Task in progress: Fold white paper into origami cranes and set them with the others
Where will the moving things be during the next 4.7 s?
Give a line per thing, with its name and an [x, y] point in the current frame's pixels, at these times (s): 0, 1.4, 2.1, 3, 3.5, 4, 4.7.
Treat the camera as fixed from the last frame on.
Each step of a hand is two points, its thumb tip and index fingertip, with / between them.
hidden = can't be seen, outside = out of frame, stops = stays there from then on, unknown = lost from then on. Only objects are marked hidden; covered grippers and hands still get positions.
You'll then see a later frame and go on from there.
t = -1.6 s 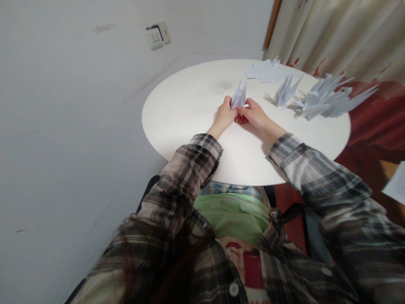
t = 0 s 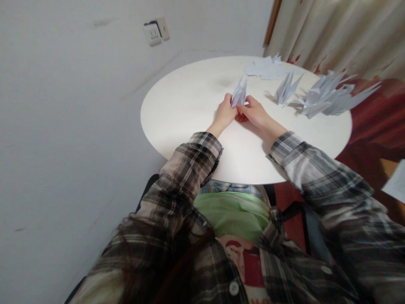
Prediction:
left hand: [236, 107]/[236, 102] [237, 105]/[236, 101] [238, 105]/[241, 100] [235, 102]/[235, 101] [235, 101]/[234, 102] [235, 88]/[236, 97] [235, 101]/[236, 102]
right hand: [231, 104]/[239, 102] [233, 101]/[237, 105] [240, 105]/[242, 100] [236, 106]/[242, 93] [236, 104]/[239, 95] [232, 104]/[235, 98] [240, 90]/[242, 101]

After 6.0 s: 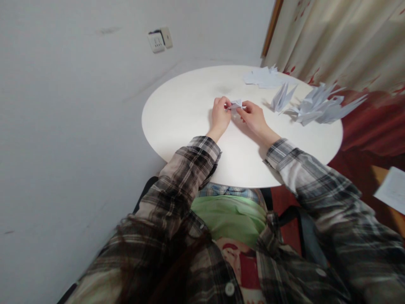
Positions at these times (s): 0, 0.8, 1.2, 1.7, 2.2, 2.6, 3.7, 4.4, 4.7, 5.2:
right hand: [234, 106]/[234, 109] [233, 106]/[234, 112] [232, 108]/[235, 114] [232, 110]/[236, 115] [231, 114]/[235, 117] [233, 117]/[235, 118] stops

